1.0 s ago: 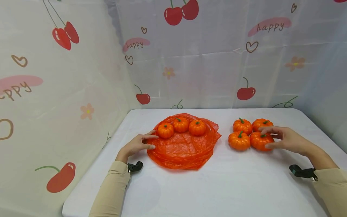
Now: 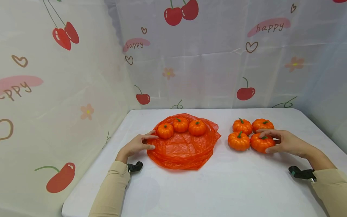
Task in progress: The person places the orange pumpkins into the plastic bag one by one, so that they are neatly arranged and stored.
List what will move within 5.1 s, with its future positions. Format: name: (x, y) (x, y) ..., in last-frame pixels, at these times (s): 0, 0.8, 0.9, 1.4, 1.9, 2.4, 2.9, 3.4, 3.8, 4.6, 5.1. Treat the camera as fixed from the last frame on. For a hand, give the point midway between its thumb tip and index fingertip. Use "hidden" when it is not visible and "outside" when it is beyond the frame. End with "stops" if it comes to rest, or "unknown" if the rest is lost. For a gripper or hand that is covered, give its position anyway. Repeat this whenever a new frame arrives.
small orange pumpkin: (262, 143) (263, 137) (262, 135) (253, 132) (241, 128) (225, 129) (209, 131) (197, 129) (186, 127) (172, 138) (170, 141)
right hand: (262, 144) (265, 138) (264, 136) (254, 133) (242, 130) (226, 131) (209, 132) (198, 131) (189, 130) (173, 139) (171, 143)

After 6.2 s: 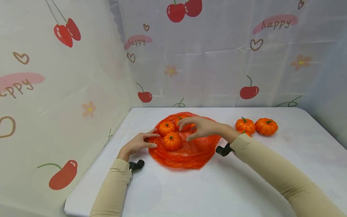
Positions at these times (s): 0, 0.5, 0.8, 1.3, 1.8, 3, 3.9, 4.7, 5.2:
small orange pumpkin: (241, 141) (241, 141) (241, 141) (241, 141) (241, 141) (241, 142) (241, 140) (225, 131) (210, 129)
right hand: (185, 137) (202, 133) (213, 134) (230, 132) (240, 134) (242, 141) (242, 142) (226, 134) (211, 130)

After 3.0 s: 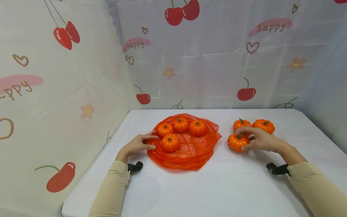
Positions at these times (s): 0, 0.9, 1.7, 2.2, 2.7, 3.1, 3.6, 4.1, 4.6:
small orange pumpkin: (238, 142) (238, 141) (222, 132) (208, 129) (193, 129) (184, 132) (180, 134) stops
right hand: (239, 142) (239, 143) (223, 135) (209, 131) (194, 132) (185, 136) (180, 137) stops

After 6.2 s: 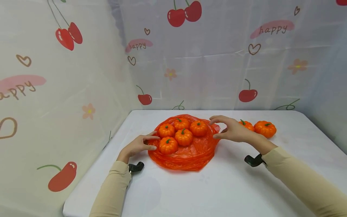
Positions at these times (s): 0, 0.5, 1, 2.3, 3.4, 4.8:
small orange pumpkin: (265, 129) (265, 129) (265, 129) (265, 129) (261, 123) (229, 125)
right hand: (213, 132) (229, 126) (247, 120) (262, 129) (258, 123) (230, 128)

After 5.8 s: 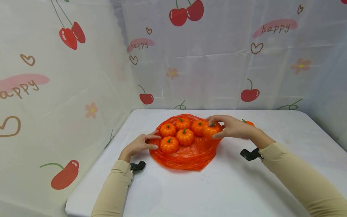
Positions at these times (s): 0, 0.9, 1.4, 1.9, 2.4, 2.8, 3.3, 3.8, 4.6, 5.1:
small orange pumpkin: (213, 130) (203, 138) (201, 139) stops
right hand: (213, 133) (203, 140) (202, 142) (203, 143) (208, 138) (222, 134) (235, 127) (243, 125) (245, 129) (245, 127)

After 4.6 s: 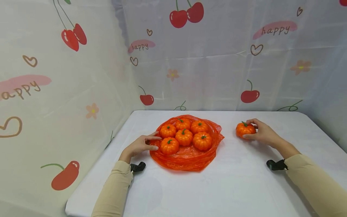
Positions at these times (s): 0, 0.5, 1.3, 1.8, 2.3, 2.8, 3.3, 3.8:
small orange pumpkin: (246, 130) (245, 128) (231, 126) (219, 128) (201, 131) (187, 141) (184, 146) (184, 148)
right hand: (245, 130) (245, 128) (231, 127) (218, 130) (202, 132) (188, 141) (185, 146) (185, 149)

